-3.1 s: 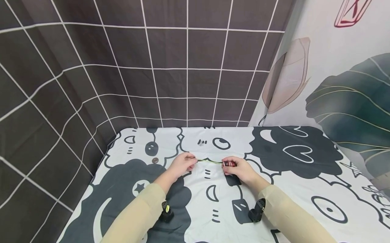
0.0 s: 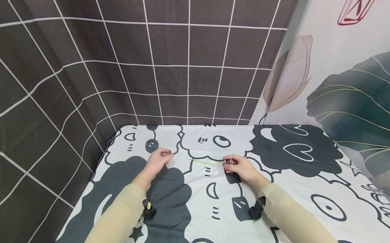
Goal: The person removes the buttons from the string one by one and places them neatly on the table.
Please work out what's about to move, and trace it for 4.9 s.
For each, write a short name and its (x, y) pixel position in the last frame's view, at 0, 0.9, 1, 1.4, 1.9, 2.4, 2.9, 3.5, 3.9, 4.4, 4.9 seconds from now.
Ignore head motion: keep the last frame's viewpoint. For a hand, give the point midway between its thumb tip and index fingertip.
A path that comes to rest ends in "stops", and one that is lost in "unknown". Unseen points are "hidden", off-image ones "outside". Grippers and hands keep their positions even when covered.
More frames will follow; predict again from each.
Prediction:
left hand: (174, 154) (167, 151) (166, 151) (168, 154) (168, 157) (168, 158) (167, 157) (171, 151) (177, 153) (181, 155) (188, 156)

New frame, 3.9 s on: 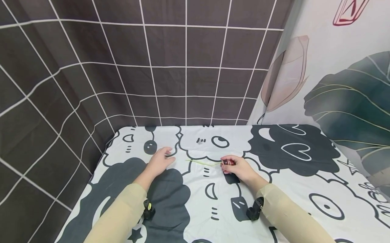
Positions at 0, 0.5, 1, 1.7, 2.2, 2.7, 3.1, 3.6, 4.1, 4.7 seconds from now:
left hand: (175, 154) (179, 156) (186, 156) (196, 156) (203, 157) (209, 160) (213, 161) (221, 163) stops

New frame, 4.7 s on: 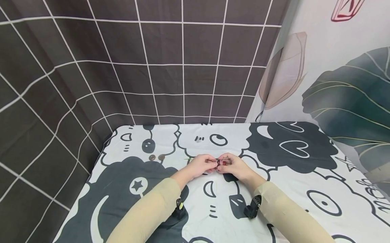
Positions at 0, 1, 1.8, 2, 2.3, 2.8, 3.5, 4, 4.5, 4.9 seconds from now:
reddish-brown button: (217, 162) (217, 162) (207, 159) (204, 158) (201, 156) (196, 156) (190, 155) (185, 152) (181, 151) (179, 149)
left hand: (220, 164) (220, 164) (211, 159) (207, 157) (204, 157) (199, 156) (192, 154) (187, 153) (184, 152) (182, 151)

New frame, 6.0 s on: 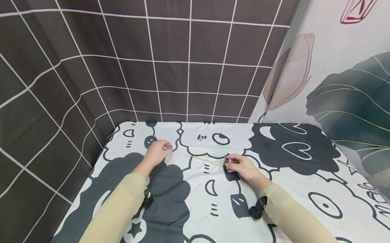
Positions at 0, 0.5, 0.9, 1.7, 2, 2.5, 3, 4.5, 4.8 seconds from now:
left hand: (173, 146) (173, 153) (173, 155) (173, 157) (175, 155) (186, 151) (192, 152) (203, 153) (205, 155)

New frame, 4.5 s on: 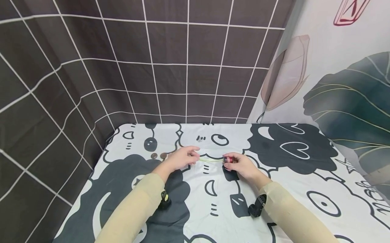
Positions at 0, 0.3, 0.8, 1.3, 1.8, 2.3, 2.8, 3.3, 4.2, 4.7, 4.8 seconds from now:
dark brown button: hidden hidden hidden hidden hidden hidden (220, 163) (219, 162) (216, 160) stops
left hand: (202, 154) (204, 156) (206, 156) (212, 157) (218, 158) (223, 161) (224, 163) (223, 164) (220, 162) (217, 160) (217, 160)

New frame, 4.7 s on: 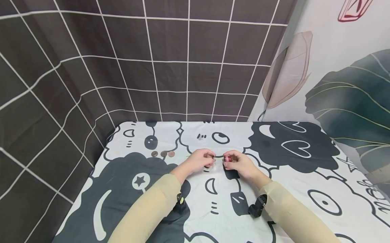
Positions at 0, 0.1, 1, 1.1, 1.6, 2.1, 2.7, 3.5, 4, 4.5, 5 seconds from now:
dark brown button: (214, 158) (213, 158) (209, 156) (207, 156) (204, 155) (201, 154) (198, 153) (192, 151) (189, 150) (185, 149) (181, 145)
left hand: (218, 159) (218, 159) (212, 157) (211, 156) (208, 156) (206, 155) (201, 153) (195, 151) (192, 151) (188, 150) (183, 146)
right hand: (226, 160) (227, 160) (229, 161) (229, 161) (230, 160) (231, 160) stops

